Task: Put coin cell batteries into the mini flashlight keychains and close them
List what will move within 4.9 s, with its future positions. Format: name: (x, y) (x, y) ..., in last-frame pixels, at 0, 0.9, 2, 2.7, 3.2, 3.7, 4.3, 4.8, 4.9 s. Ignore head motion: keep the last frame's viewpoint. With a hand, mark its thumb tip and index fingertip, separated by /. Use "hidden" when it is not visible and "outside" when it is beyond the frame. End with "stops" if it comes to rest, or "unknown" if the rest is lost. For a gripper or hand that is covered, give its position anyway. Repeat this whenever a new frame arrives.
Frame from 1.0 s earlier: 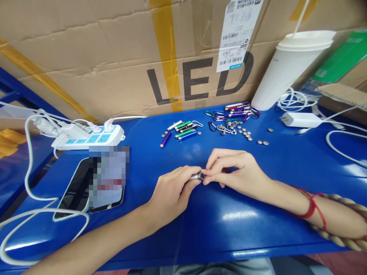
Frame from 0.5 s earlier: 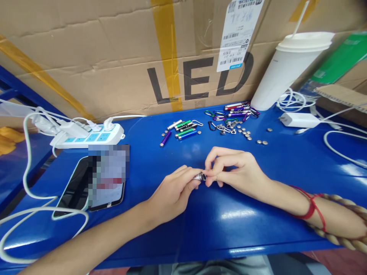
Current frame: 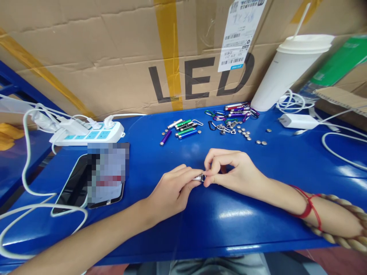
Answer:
silver mini flashlight body: (197, 179) (195, 173) (193, 174) (191, 170) (191, 170) (194, 176) stops
small metal end cap: (204, 178) (202, 172) (199, 173) (197, 169) (198, 169) (201, 176) (202, 177) (202, 174) (202, 173)
left hand: (198, 178)/(209, 178) (198, 173)/(205, 176) (195, 176)/(203, 173) (194, 171)/(205, 169) (193, 173)/(202, 163) (194, 178)/(202, 178) (196, 179)/(195, 184) (196, 177)/(203, 173) (196, 176)/(205, 171)
right hand: (200, 180)/(208, 183) (197, 176)/(206, 185) (200, 175)/(191, 169) (200, 171)/(198, 176) (200, 168)/(201, 174) (201, 173)/(204, 182) (197, 183)/(209, 181) (197, 179)/(211, 176) (197, 179)/(211, 176)

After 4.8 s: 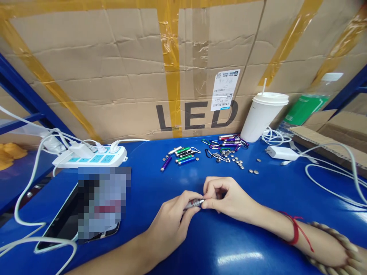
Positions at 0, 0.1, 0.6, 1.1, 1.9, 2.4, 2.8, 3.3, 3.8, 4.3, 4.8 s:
silver mini flashlight body: (194, 204) (194, 204) (193, 201) (191, 197) (195, 201) (195, 205) (196, 207) (185, 196) (187, 197) (187, 199) (189, 200)
small metal end cap: (202, 202) (202, 201) (200, 200) (197, 196) (199, 201) (201, 205) (201, 205) (202, 186) hidden hidden hidden
left hand: (196, 205)/(202, 202) (196, 205)/(204, 199) (194, 202)/(202, 199) (191, 199)/(199, 197) (193, 202)/(201, 202) (194, 207)/(195, 212) (196, 205)/(196, 214) (190, 196)/(193, 190) (192, 197)/(196, 194) stops
right hand: (197, 208)/(210, 205) (197, 207)/(210, 205) (196, 203)/(208, 205) (198, 199)/(198, 195) (200, 204)/(206, 210) (201, 205)/(207, 212) (200, 205)/(215, 212) (203, 184)/(208, 187) (229, 154)/(223, 144) (231, 157)/(226, 155) (224, 154)/(221, 152)

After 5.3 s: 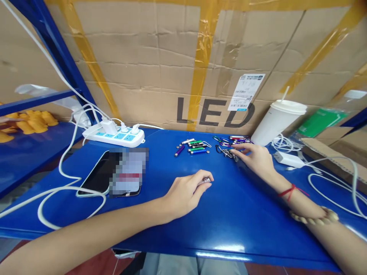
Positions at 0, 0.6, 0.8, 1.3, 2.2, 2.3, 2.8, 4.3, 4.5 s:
silver mini flashlight body: (204, 181) (202, 175) (202, 173) (199, 170) (204, 178) (204, 180) (202, 178) (204, 172) (203, 173)
small metal end cap: hidden (213, 157) (209, 151) (207, 166) (209, 178) (209, 180) (209, 177) hidden hidden
left hand: (208, 183)/(212, 182) (207, 176)/(209, 174) (204, 173)/(208, 172) (201, 171)/(204, 164) (202, 180)/(201, 184) (202, 182)/(201, 186) (204, 179)/(207, 181) (206, 175)/(211, 174) (206, 175)/(211, 174)
right hand: (231, 150)/(232, 148) (210, 159)/(216, 158) (209, 152)/(213, 155) (210, 167)/(207, 166) (209, 179)/(210, 183) (210, 181)/(210, 186) (206, 179)/(220, 185) unknown

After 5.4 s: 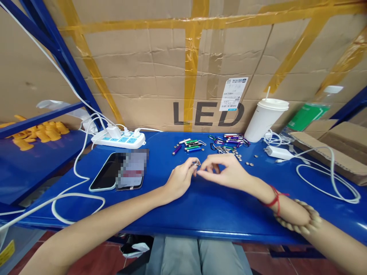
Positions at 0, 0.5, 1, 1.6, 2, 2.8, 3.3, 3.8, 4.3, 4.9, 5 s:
silver mini flashlight body: (195, 164) (197, 169) (199, 175) (198, 176) (194, 171) (197, 178) (198, 179) (197, 179) (197, 181) (197, 178) (196, 177)
left hand: (195, 165)/(200, 165) (195, 170)/(200, 171) (199, 176)/(198, 180) (201, 178)/(198, 179) (199, 173)/(201, 162) (204, 180)/(206, 171) (205, 181)/(207, 173) (204, 182)/(206, 174) (204, 181)/(206, 175) (202, 178)/(202, 175) (202, 177)/(203, 175)
right hand: (198, 177)/(201, 176) (204, 171)/(201, 167) (204, 174)/(207, 179) (201, 176)/(211, 180) (201, 169)/(205, 172) (222, 153)/(222, 154) (224, 149)/(219, 142) (224, 149)/(220, 149) (224, 147)/(222, 144) (210, 176)/(199, 168) (211, 179)/(198, 171)

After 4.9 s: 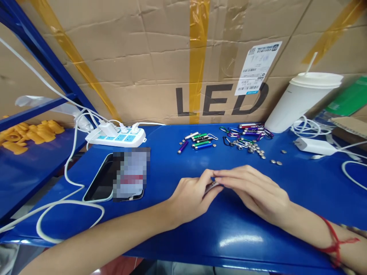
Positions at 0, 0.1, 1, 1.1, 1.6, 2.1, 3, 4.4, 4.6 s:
silver mini flashlight body: (211, 186) (210, 185) (212, 181) (212, 180) (216, 183) (219, 185) (220, 192) (214, 185) (215, 185)
small metal end cap: (214, 179) (214, 180) (220, 178) (221, 178) (223, 182) (224, 183) (226, 191) (223, 184) (223, 184)
left hand: (218, 186)/(217, 182) (218, 185)/(218, 182) (218, 183)/(216, 175) (218, 183)/(216, 175) (218, 184)/(223, 184) (218, 186)/(223, 189) (222, 193)/(223, 197) (218, 186)/(222, 184) (218, 184)/(224, 184)
right hand: (231, 187)/(217, 179) (233, 193)/(217, 186) (224, 178)/(223, 179) (225, 177)/(222, 178) (228, 182)/(224, 181) (231, 189)/(229, 193) (231, 194)/(232, 200) (216, 187)/(232, 192) (216, 188)/(231, 193)

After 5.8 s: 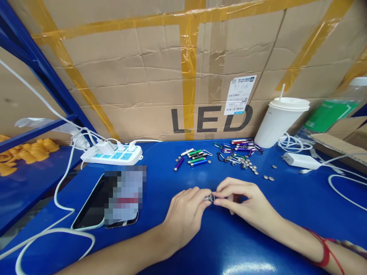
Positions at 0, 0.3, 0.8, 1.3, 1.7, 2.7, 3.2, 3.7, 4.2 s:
silver mini flashlight body: (208, 198) (208, 199) (209, 204) (208, 205) (208, 203) (206, 197) (209, 201) (210, 206) (207, 205)
small metal end cap: (213, 198) (215, 199) (216, 204) (215, 204) (214, 202) (212, 196) (215, 200) (217, 206) (215, 204)
left hand: (206, 198)/(212, 197) (207, 200)/(214, 202) (210, 205)/(215, 209) (209, 205)/(211, 212) (209, 205)/(212, 206) (207, 200)/(212, 196) (207, 202)/(212, 205) (209, 207)/(210, 212) (209, 206)/(208, 210)
right hand: (215, 202)/(214, 202) (216, 200)/(221, 208) (218, 203)/(220, 213) (213, 209)/(224, 211) (213, 205)/(222, 211) (215, 198)/(213, 195) (217, 200)/(217, 207) (216, 207)/(220, 214) (212, 204)/(222, 210)

